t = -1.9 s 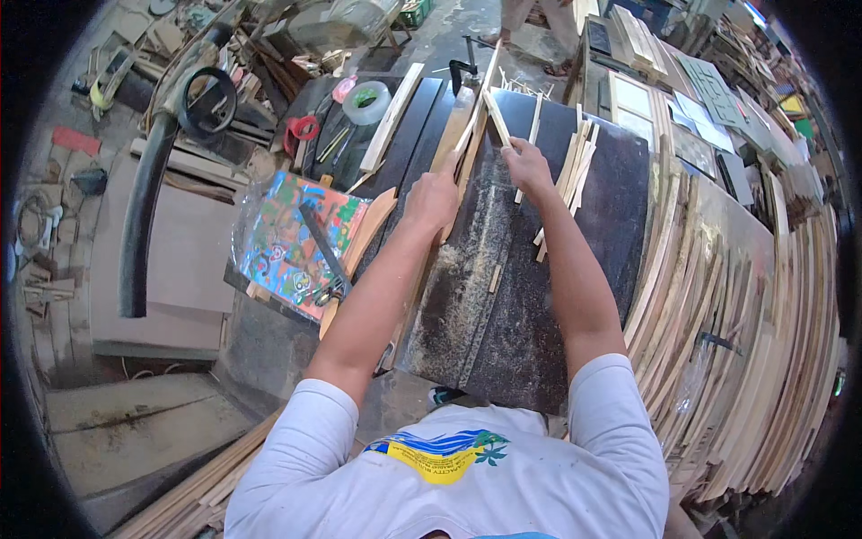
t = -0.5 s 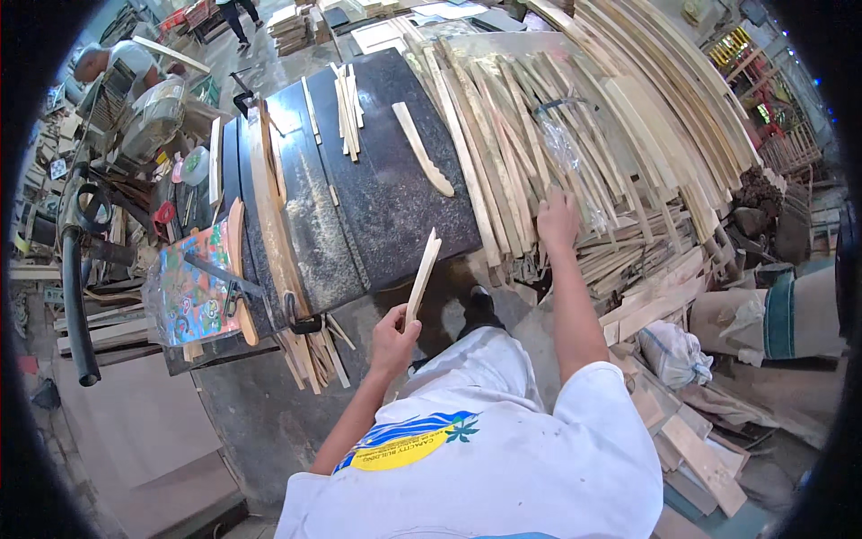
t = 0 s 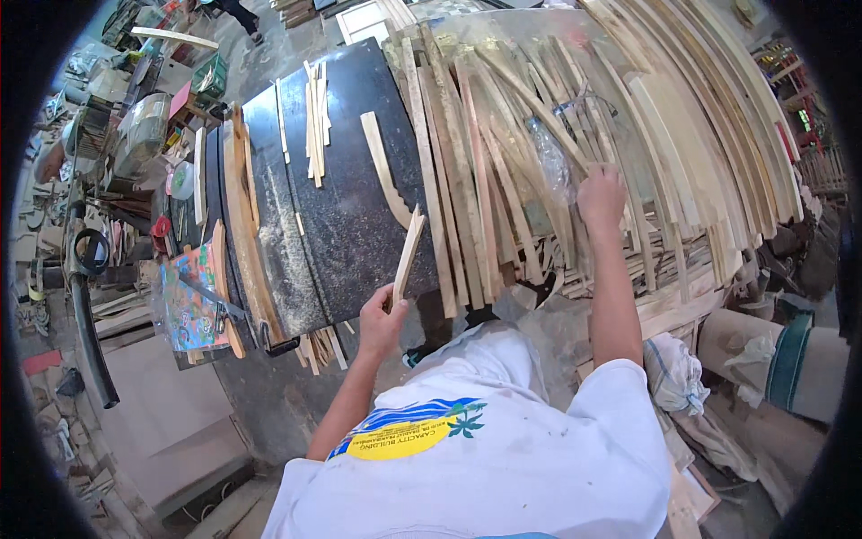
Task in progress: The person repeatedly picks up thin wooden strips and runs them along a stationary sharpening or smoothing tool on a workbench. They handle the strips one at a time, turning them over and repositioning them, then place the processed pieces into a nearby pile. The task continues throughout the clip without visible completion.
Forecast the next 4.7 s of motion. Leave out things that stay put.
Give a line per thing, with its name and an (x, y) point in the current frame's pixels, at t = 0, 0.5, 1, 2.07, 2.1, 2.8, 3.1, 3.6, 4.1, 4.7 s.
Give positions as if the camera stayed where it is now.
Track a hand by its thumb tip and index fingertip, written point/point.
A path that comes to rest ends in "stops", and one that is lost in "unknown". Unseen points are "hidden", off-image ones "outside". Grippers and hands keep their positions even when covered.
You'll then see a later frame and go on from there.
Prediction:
notched wooden push stick: (407, 259) (423, 228) (432, 223) (397, 251) (388, 243) (261, 241) (266, 257) (271, 300) (310, 239) (312, 358)
thin wooden strip: (515, 141) (509, 181) (529, 198) (435, 179) (424, 186) (352, 111) (339, 200) (317, 247) (351, 181) (288, 260)
left hand: (403, 301)/(401, 287) (424, 269)/(422, 256) (431, 265)/(430, 252) (425, 300)/(425, 285) (414, 297)/(419, 282) (301, 275)/(308, 274) (287, 304)/(298, 301) (289, 357)/(294, 314) (320, 296)/(326, 295) (321, 379)/(323, 372)
right hand: (587, 179)/(589, 170) (525, 209)/(519, 202) (545, 213)/(535, 202) (440, 191)/(432, 173) (434, 184)/(429, 164) (349, 69)/(336, 54) (313, 151)/(301, 137) (323, 156)/(306, 156) (380, 114)/(364, 121) (281, 229)/(286, 211)

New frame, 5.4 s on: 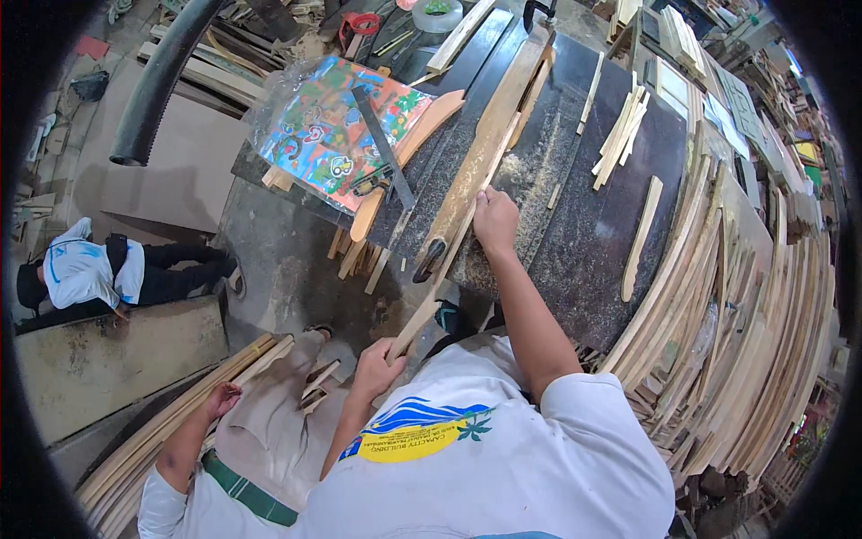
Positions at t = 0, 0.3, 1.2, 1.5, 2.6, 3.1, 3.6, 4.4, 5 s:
notched wooden push stick: (414, 329) (416, 332) (411, 282) (413, 275) (452, 245) (425, 303) (429, 291) (452, 250) (459, 233)
thin wooden strip: (471, 216) (471, 217) (491, 180) (497, 165) (506, 148) (496, 162) (498, 156) (514, 133) (512, 131)
left hand: (405, 360)/(400, 344) (403, 362)/(401, 342) (420, 321)/(396, 299) (422, 316)/(394, 288) (440, 278)/(418, 246) (414, 342)/(410, 326) (410, 345)/(410, 305) (432, 312)/(428, 273) (440, 294)/(437, 255)
right hand: (481, 193)/(483, 195) (483, 190)/(486, 192) (499, 159)/(501, 165) (491, 173)/(493, 175) (495, 164)/(496, 165) (498, 156)/(498, 158) (500, 156)/(500, 157) (504, 145)/(506, 145) (502, 149)/(500, 152)

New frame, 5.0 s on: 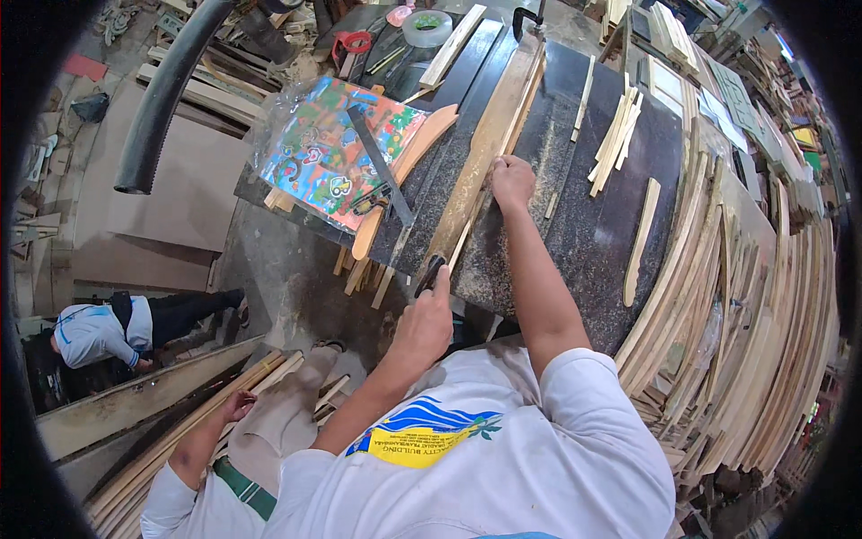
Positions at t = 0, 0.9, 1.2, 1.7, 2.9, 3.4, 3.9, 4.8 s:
notched wooden push stick: (458, 247) (463, 234) (464, 234) (473, 208) (489, 174) (491, 165) (494, 150) (504, 124)
curved wooden push stick with grip: (640, 241) (572, 203) (533, 176) (536, 152) (548, 133) (549, 109) (551, 94) (554, 78)
thin wooden strip: (506, 141) (515, 120) (512, 120) (520, 106) (531, 83) (534, 75) (537, 64) (540, 51)
left hand: (442, 307)/(438, 269) (447, 289)/(442, 253) (447, 289)/(444, 254) (452, 262)/(452, 227) (472, 219)/(467, 188) (473, 213)/(468, 182) (482, 192)/(477, 163) (491, 158)/(487, 137)
right hand: (498, 160)/(497, 163) (582, 241)/(590, 226) (547, 214)/(545, 202) (551, 186)/(549, 177) (563, 165)/(560, 157) (565, 135)/(562, 133) (567, 119)/(563, 118) (564, 101)/(561, 99)

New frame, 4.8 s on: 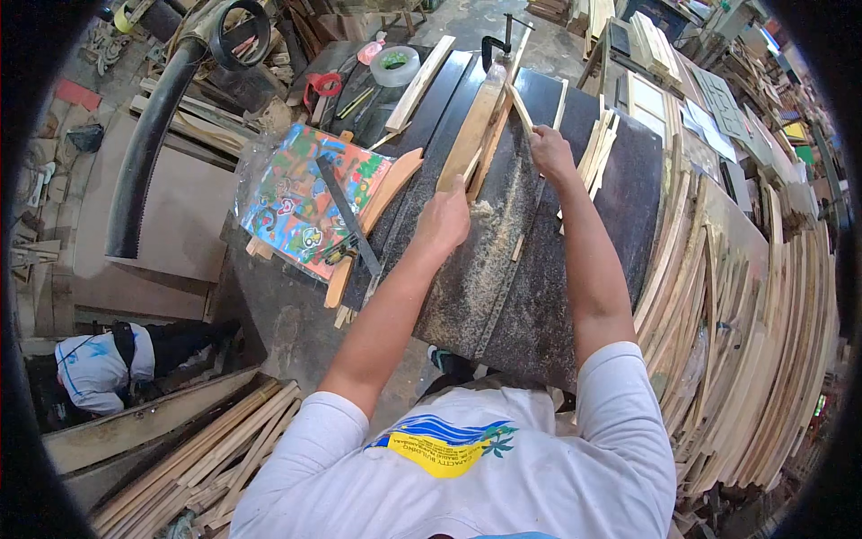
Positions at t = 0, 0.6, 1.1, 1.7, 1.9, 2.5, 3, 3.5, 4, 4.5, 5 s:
notched wooden push stick: (470, 167) (500, 82) (543, 251) (528, 356) (532, 354) (590, 361) (606, 378) (487, 391) (394, 361) (386, 367) (382, 359)
curved wooden push stick with grip: (521, 113) (553, 78) (609, 242) (603, 281) stops
thin wooden strip: (506, 85) (534, 56) hidden hidden hidden hidden hidden hidden hidden hidden hidden
thin wooden strip: hidden hidden hidden (668, 329) (659, 350) (643, 363) (656, 341) (581, 343) (440, 293) stops
left hand: (457, 203)/(454, 181) (482, 126)/(478, 97) (506, 280)/(519, 254) (485, 379)/(502, 360) (492, 380)/(507, 360) (572, 395)/(569, 384) (581, 419)/(579, 402) (466, 436)/(466, 421) (394, 403)/(399, 396) (386, 406)/(387, 398) (393, 396)/(383, 390)
right hand: (534, 135)/(533, 132) (557, 109)/(559, 105) (591, 279)/(601, 277) (639, 382)/(637, 381) (637, 390)/(625, 387) (617, 399)/(608, 390) (606, 384)/(604, 375) (618, 303)/(608, 299) (450, 254)/(457, 248) (451, 241)/(455, 237) (458, 229)/(460, 226)

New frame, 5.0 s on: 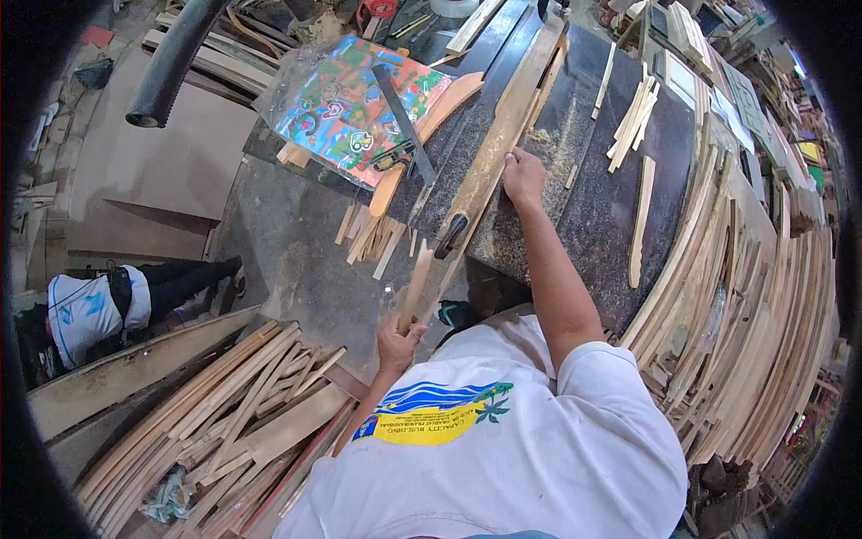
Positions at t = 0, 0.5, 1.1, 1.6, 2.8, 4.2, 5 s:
notched wooden push stick: (415, 286) (409, 260) (417, 232) (437, 210) (451, 263) (486, 195) (491, 189)
curved wooden push stick with grip: (641, 221) (641, 221) (641, 221) (641, 221) (641, 221) (641, 221) (587, 183)
thin wooden strip: (482, 216) (495, 186) (501, 176) (513, 149) (513, 148) (533, 104) (541, 93)
left hand: (425, 326)/(412, 321) (435, 307)/(404, 293) (445, 284)/(413, 265) (454, 263)/(424, 244) (432, 324)/(434, 284) (467, 252)/(467, 215) (472, 245)/(471, 209)
right hand: (508, 154)/(508, 153) (516, 137)/(519, 138) (509, 152)/(510, 154) (504, 160)/(505, 161) (504, 160)/(504, 163) (516, 134)/(514, 134) (592, 235)/(597, 228)

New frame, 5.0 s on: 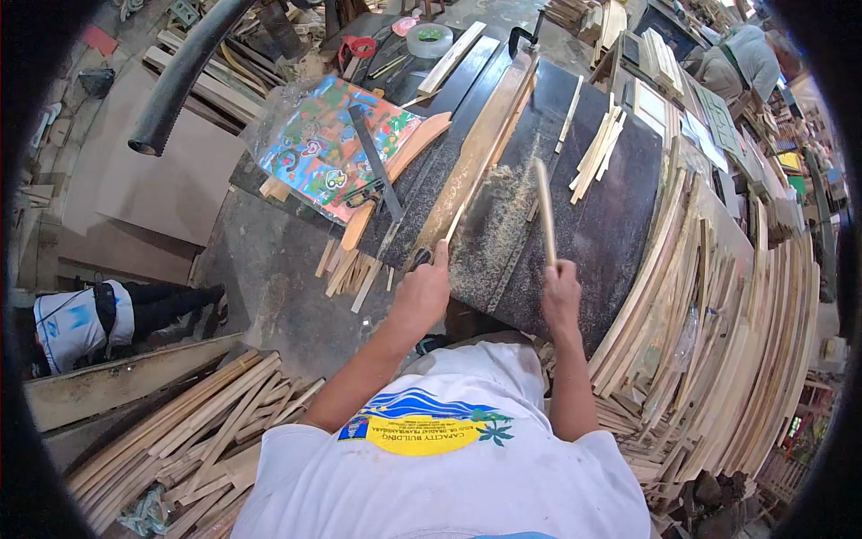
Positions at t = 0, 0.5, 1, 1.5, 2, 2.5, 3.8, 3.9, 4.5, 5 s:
notched wooden push stick: (454, 225) (457, 217) (473, 184) (479, 173) (485, 160) (491, 148) (534, 124) (528, 164) (500, 294) (520, 296)
curved wooden push stick with grip: (545, 216) (511, 195) (522, 165) (520, 175) (539, 137) (540, 119) (610, 174) (608, 200) (608, 243) (608, 243)
thin wooden strip: (501, 132) (504, 128) (517, 103) (519, 98) (525, 82) (533, 75) hidden hidden hidden hidden
left hand: (436, 278)/(435, 244) (437, 271)/(437, 238) (452, 232)/(453, 202) (461, 217)/(460, 191) (469, 198)/(468, 176) (474, 186)/(473, 161) (508, 158)/(511, 134) (505, 197)/(511, 177) (469, 324)/(480, 305) (492, 330)/(500, 318)
right hand: (554, 266)/(560, 258) (526, 242)/(528, 228) (537, 205)/(538, 196) (534, 219)/(535, 208) (552, 172)/(552, 164) (553, 147)/(548, 146) (589, 207)/(596, 210) (588, 238)/(599, 238) (598, 339)/(616, 338) (611, 337)/(612, 336)

